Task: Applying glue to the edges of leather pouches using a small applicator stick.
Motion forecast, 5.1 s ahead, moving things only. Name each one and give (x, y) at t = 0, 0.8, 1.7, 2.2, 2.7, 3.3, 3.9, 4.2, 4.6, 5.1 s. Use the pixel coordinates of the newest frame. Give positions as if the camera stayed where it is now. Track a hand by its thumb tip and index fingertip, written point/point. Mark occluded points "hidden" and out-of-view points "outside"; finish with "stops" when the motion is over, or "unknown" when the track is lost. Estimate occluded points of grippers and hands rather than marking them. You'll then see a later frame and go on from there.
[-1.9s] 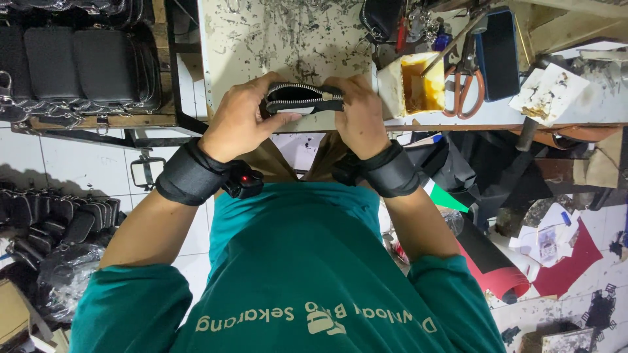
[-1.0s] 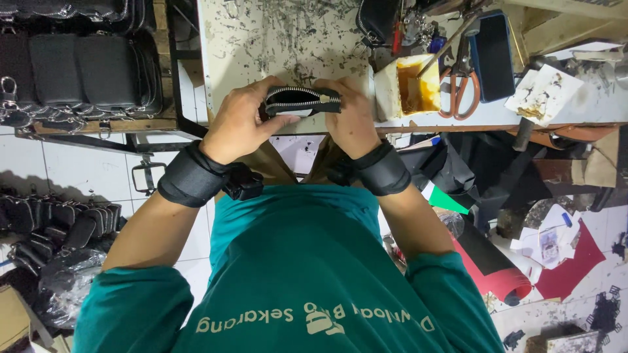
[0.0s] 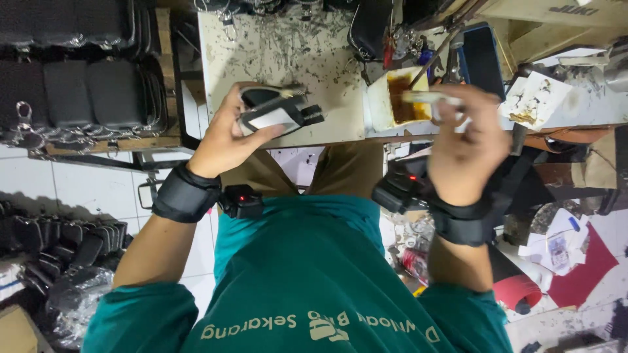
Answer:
black zippered pouch with white lining: (276, 111) (244, 76) (253, 80) (268, 74) (279, 64) (312, 76) (315, 77) (317, 78) stops
small white glue applicator stick: (432, 98) (426, 85) (423, 92) (503, 55) (463, 71) (361, 42) (353, 43) (342, 54) (330, 70) (312, 88)
left hand: (281, 127)/(267, 87) (220, 63)/(253, 41) (212, 52)/(233, 53) (218, 62)/(219, 58) (233, 69)/(232, 71) (272, 88)/(264, 80) (278, 93)/(273, 87) (282, 92)/(280, 86) (287, 87)/(286, 79) (281, 80)/(284, 73)
right hand: (445, 98)/(440, 94) (427, 80)/(423, 80) (428, 81)/(425, 75) (520, 54)/(530, 76) (490, 61)/(484, 53) (382, 39)/(379, 27) (372, 40)/(371, 28) (360, 54)/(360, 40) (340, 69)/(343, 57) (326, 87)/(323, 77)

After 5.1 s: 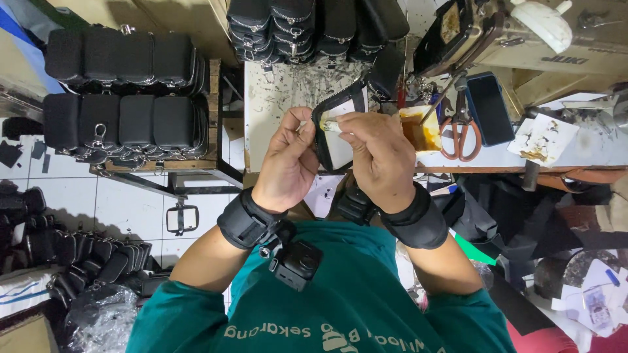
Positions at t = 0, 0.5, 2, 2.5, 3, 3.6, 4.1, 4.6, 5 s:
black zippered pouch with white lining: (339, 123) (338, 125) (343, 129) (343, 119) (337, 104) (315, 113) (324, 116) (331, 118) (348, 118)
small white glue applicator stick: (333, 126) (331, 140) (368, 101) (371, 157) (358, 147) (427, 131) (423, 135) (432, 132) (427, 134)
left hand: (308, 121)/(311, 117) (306, 121)/(309, 117) (307, 117)/(311, 112) (299, 110)/(306, 104) (308, 122)/(312, 119) (286, 118)/(283, 117) (297, 115)/(294, 117) (306, 116)/(303, 117) (323, 114)/(322, 113)
right hand: (343, 127)/(341, 119) (340, 146)/(333, 137) (384, 106)/(374, 104) (394, 161)/(392, 153) (375, 155)/(379, 147) (435, 127)/(434, 125) (429, 127)/(423, 125) (439, 127)/(434, 118) (445, 127)/(439, 122)

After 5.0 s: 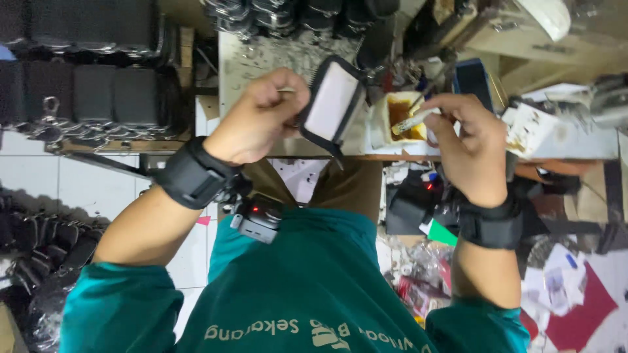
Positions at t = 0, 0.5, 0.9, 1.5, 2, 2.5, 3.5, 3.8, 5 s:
black zippered pouch with white lining: (333, 102) (339, 107) (339, 109) (337, 114) (342, 125) (341, 121) (324, 114) (321, 109) (330, 93)
small white glue applicator stick: (414, 121) (321, 133) (322, 139) (337, 154) (345, 121) (339, 150) (390, 140) (379, 129) (338, 142)
left hand: (306, 97)/(305, 96) (318, 97)/(320, 100) (312, 98)/(313, 103) (310, 99)/(308, 102) (321, 111)/(323, 117) (310, 109)/(314, 112) (275, 88)/(282, 89) (266, 76)/(273, 81) (294, 109)/(310, 107)
right hand: (433, 114)/(427, 109) (340, 133)/(328, 131) (346, 142)/(329, 141) (354, 164)/(342, 160) (361, 131)/(343, 132) (357, 160)/(338, 158) (410, 132)/(406, 128) (395, 122)/(392, 115) (354, 142)/(354, 136)

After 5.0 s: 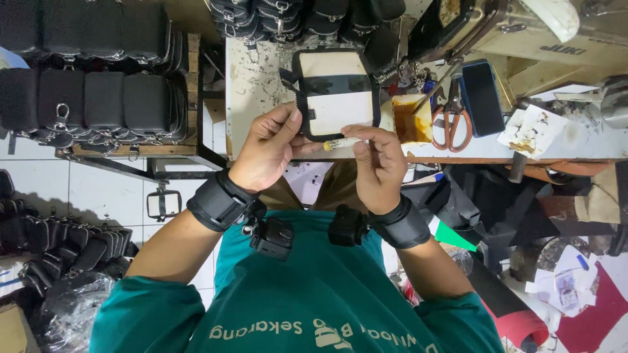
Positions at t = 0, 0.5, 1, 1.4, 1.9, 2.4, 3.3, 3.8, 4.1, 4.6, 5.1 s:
black zippered pouch with white lining: (336, 93) (310, 83) (315, 89) (318, 89) (329, 90) (334, 88) (340, 92) (341, 97) (340, 98) (343, 101) (339, 103)
small white glue applicator stick: (343, 143) (427, 122) (411, 122) (411, 121) (419, 137) (433, 107) (342, 95) (336, 110) (330, 124) (323, 135) (325, 130)
left hand: (299, 110)/(315, 107) (272, 104)/(284, 105) (281, 104)/(278, 125) (283, 104)/(288, 119) (293, 103)/(296, 120) (298, 105)/(306, 110) (312, 108)/(327, 109) stops
right hand: (359, 143)/(359, 137) (435, 118)/(432, 115) (419, 115)/(412, 116) (415, 114)/(411, 111) (424, 126)/(415, 121) (449, 101)/(445, 96) (351, 89)/(346, 83) (339, 105)/(333, 102) (333, 120)/(326, 117) (328, 131)/(321, 129) (334, 128)/(326, 122)

